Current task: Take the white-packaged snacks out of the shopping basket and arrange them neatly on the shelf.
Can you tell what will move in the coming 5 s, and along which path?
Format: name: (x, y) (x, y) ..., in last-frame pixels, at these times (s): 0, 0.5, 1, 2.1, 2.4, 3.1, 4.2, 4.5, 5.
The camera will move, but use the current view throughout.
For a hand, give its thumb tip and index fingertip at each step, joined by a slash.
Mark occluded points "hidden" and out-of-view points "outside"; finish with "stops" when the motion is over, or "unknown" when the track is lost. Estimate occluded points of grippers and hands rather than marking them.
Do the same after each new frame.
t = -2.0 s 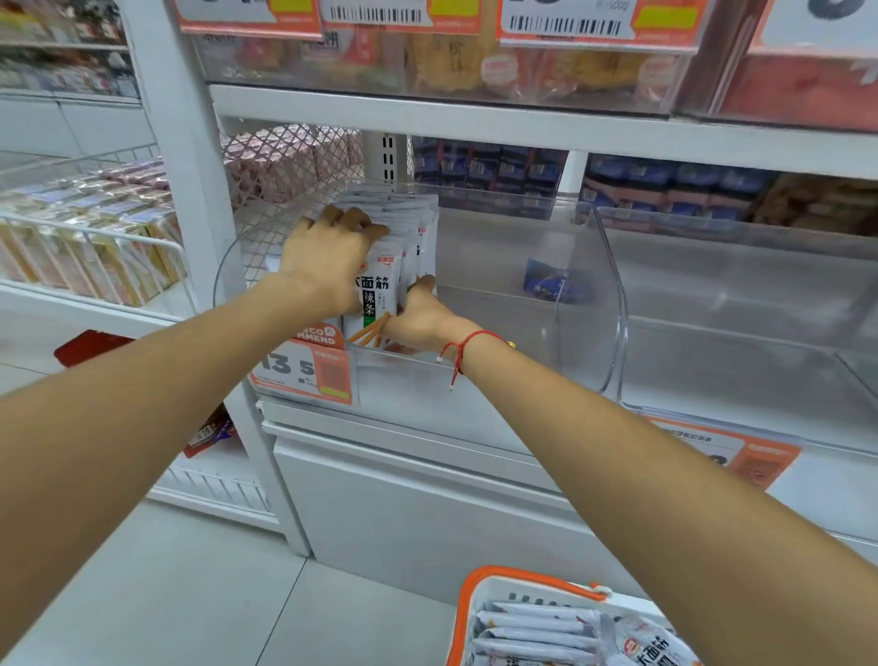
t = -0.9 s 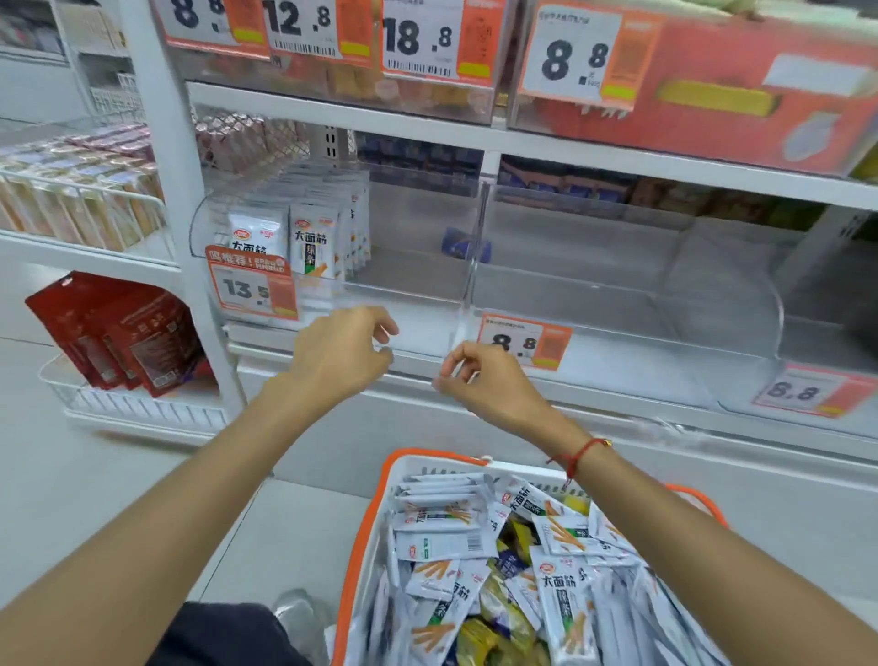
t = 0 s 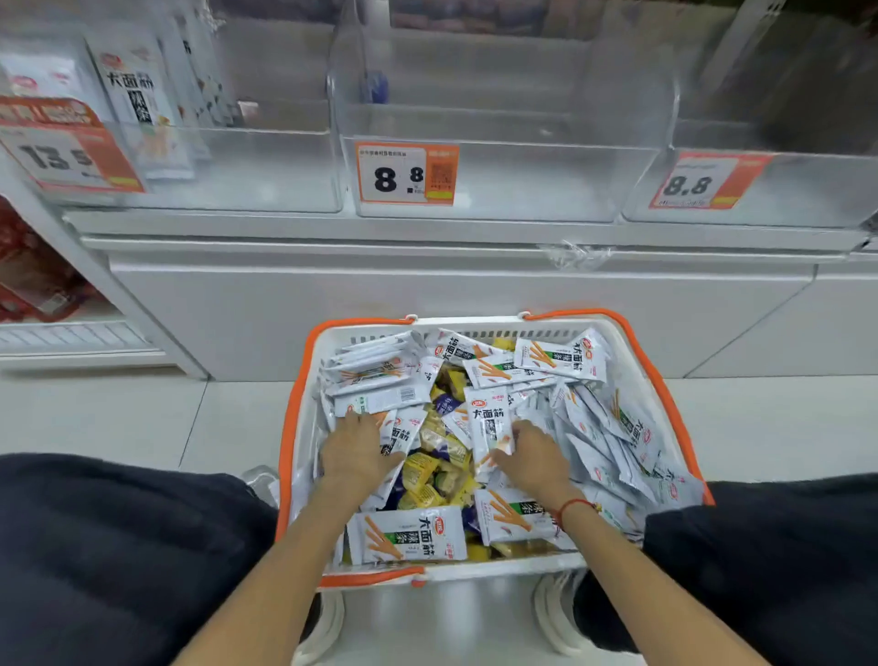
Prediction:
white snack packet stack: (399, 437) (408, 437) (443, 403) (422, 387) (408, 379) (404, 390) stops
white snack packet: (490, 428) (474, 403) (476, 400) hidden hidden hidden hidden hidden hidden
white snack packet: hidden hidden hidden (488, 388) (494, 355) (406, 388) hidden hidden hidden
white snack packet: hidden hidden hidden hidden hidden (544, 356) (534, 366) (533, 368) (508, 369)
left hand: (405, 448)/(368, 421) (403, 456)/(367, 445) (456, 405)/(459, 399) (405, 370)/(424, 378) (405, 351)/(411, 361) (388, 361)/(416, 372) (386, 373)/(406, 381) (393, 374)/(412, 379) (393, 377)/(413, 382)
right hand: (492, 447)/(506, 443) (478, 415)/(477, 404) (482, 399)/(473, 417) (503, 392)/(493, 384) (508, 361)/(502, 349) (435, 400)/(405, 397) (539, 375)/(542, 399) (527, 365)/(556, 387) (515, 377)/(533, 389)

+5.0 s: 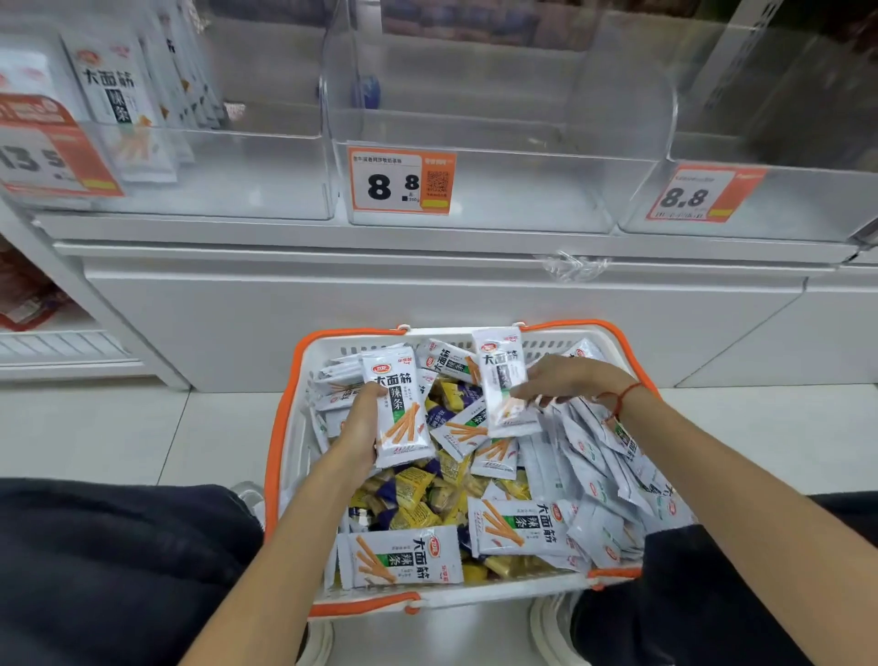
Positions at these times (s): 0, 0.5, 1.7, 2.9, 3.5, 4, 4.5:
white snack packet stack: (398, 405) (400, 375) outside (126, 106) (114, 120) (105, 125) (105, 125)
white snack packet: (505, 382) (396, 373) hidden hidden hidden hidden hidden
left hand: (385, 390)/(406, 396) (398, 364)/(414, 368) (74, 17)/outside (70, 77)/(82, 26) (53, 71)/(89, 67) (255, 235)/(268, 217) (390, 455)/(393, 432)
right hand: (511, 390)/(529, 402) (403, 382)/(426, 365) (105, 23)/(130, 1) (121, 140)/(139, 127) (144, 120)/(160, 126) (319, 258)/(310, 260) (489, 451)/(481, 423)

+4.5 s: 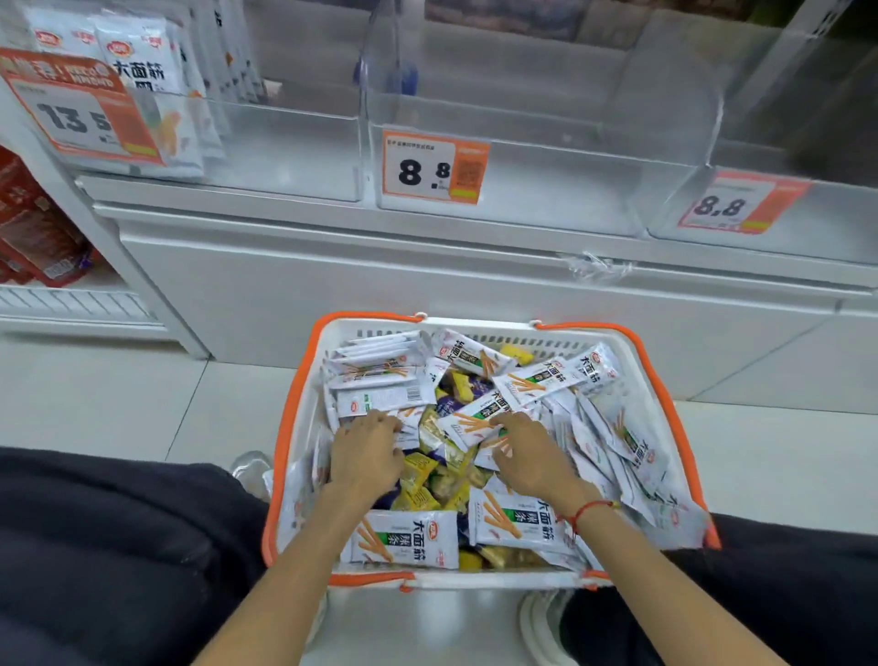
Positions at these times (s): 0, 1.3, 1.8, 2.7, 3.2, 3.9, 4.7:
white snack packet stack: (401, 428) (438, 393) (428, 397) (417, 405) (413, 389) (409, 393) (420, 400)
white snack packet: hidden hidden hidden (508, 429) (506, 419) (461, 381) hidden
left hand: (397, 439)/(401, 417) (438, 396)/(437, 384) (417, 392)/(434, 396) (404, 391)/(425, 398) (405, 384)/(417, 388) (401, 393)/(417, 397) (418, 397)/(430, 405)
right hand: (495, 445)/(489, 417) (513, 390)/(500, 378) (495, 375)/(485, 354) (502, 444)/(516, 425) (503, 432)/(524, 414) (465, 390)/(450, 381) (501, 531)/(489, 491)

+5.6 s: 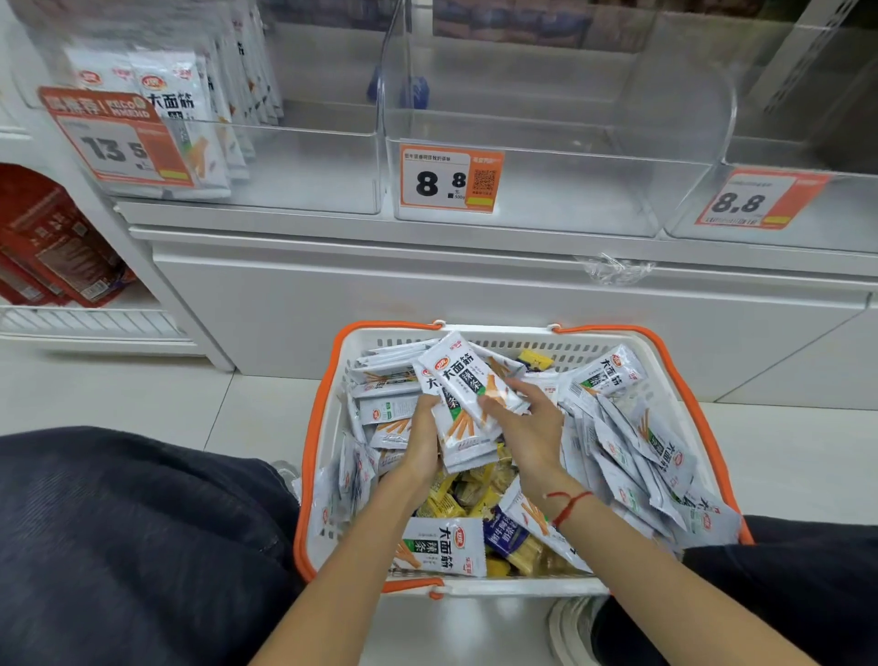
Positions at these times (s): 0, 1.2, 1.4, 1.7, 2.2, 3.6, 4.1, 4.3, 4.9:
white snack packet stack: (460, 416) (446, 401) (454, 402) (439, 364) (325, 218) (321, 61) (308, 56) (303, 54) (300, 50)
white snack packet: hidden (556, 387) (512, 388) (440, 361) hidden hidden hidden hidden hidden
left hand: (436, 398)/(461, 401) (445, 397)/(456, 404) (453, 396)/(466, 405) (407, 339)/(439, 346) (308, 185)/(338, 215) (307, 69)/(301, 61) (269, 62)/(280, 34) (261, 59)/(279, 41) (283, 69)/(269, 37)
right hand: (483, 396)/(503, 378) (546, 351)/(545, 345) (502, 355)/(499, 352) (428, 321)/(443, 326) (314, 196)/(301, 224) (312, 67)/(326, 52) (299, 86)/(304, 49) (297, 94)/(300, 57) (307, 121)/(309, 110)

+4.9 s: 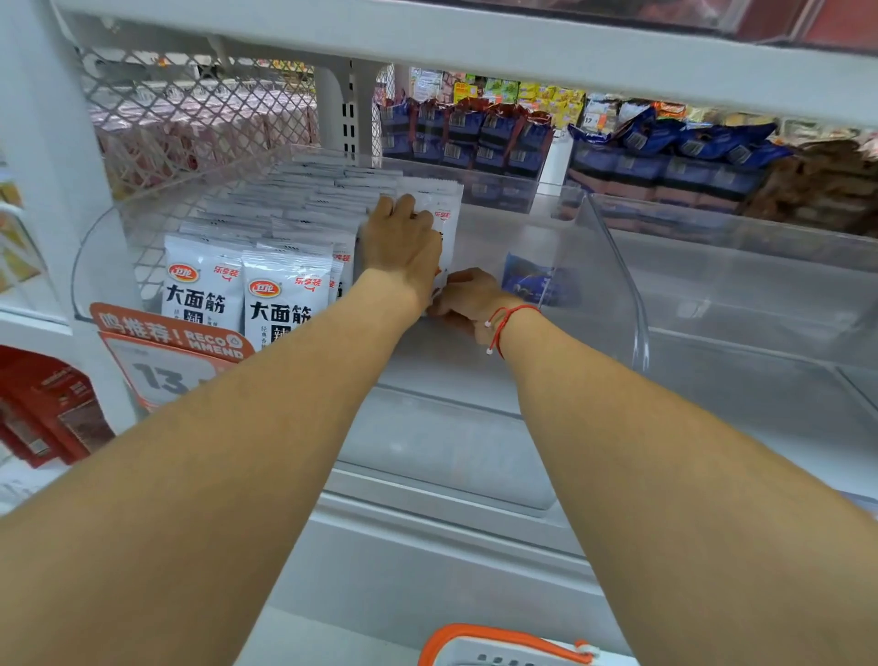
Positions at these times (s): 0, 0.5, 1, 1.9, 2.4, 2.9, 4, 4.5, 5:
white snack packet stack: (434, 233) (432, 235) (420, 255) stops
left hand: (419, 260)/(411, 225) (422, 282)/(418, 253) (541, 386)/(559, 346) outside outside outside outside outside outside
right hand: (431, 314)/(432, 298) (456, 337)/(455, 316) (688, 493)/(598, 479) outside outside outside outside outside outside

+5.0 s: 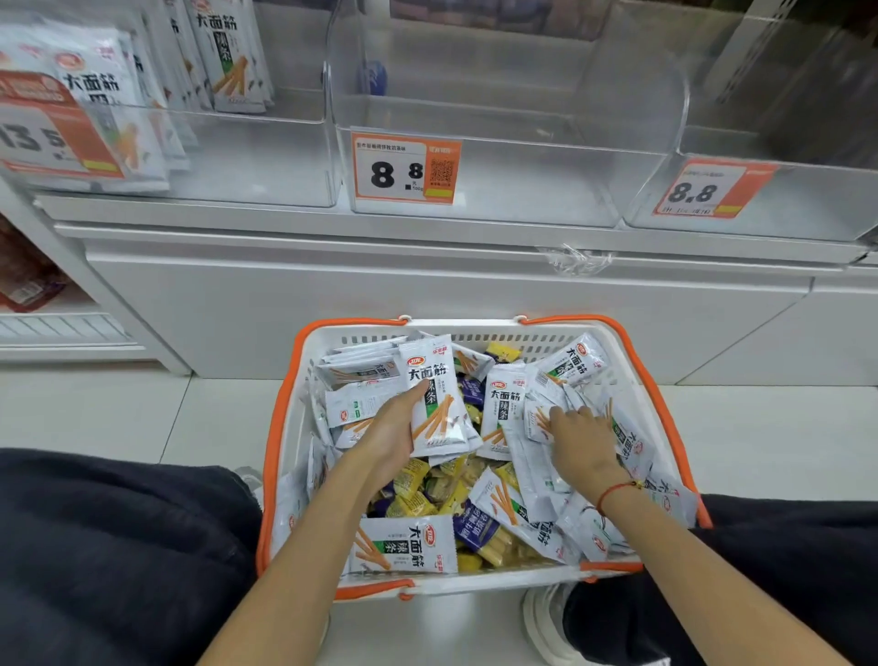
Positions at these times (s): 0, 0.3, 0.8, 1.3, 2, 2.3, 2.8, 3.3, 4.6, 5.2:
white snack packet stack: (435, 397) (420, 396) (407, 412) (421, 407) (414, 404) (411, 404) (432, 452) (450, 453) (184, 7) (237, 56)
white snack packet: (546, 419) (518, 394) (413, 409) hidden hidden hidden hidden hidden hidden hidden
white snack packet: hidden hidden hidden hidden (523, 452) (487, 362) (482, 491) (450, 450) hidden hidden
left hand: (430, 385)/(447, 387) (415, 386)/(429, 389) (393, 383)/(431, 394) (412, 392)/(434, 391) (404, 392)/(423, 386) (401, 390)/(417, 387) (444, 432)/(443, 442) (452, 413)/(471, 433) (172, 4)/(190, 16) (219, 65)/(240, 60)
right hand: (566, 436)/(555, 419) (531, 377)/(525, 392) (437, 424)/(419, 416) (464, 387)/(443, 379) (505, 437)/(513, 454) (493, 377)/(486, 363) (482, 475)/(458, 458) (444, 404)/(452, 372) (201, 4)/(198, 16) (233, 61)/(230, 63)

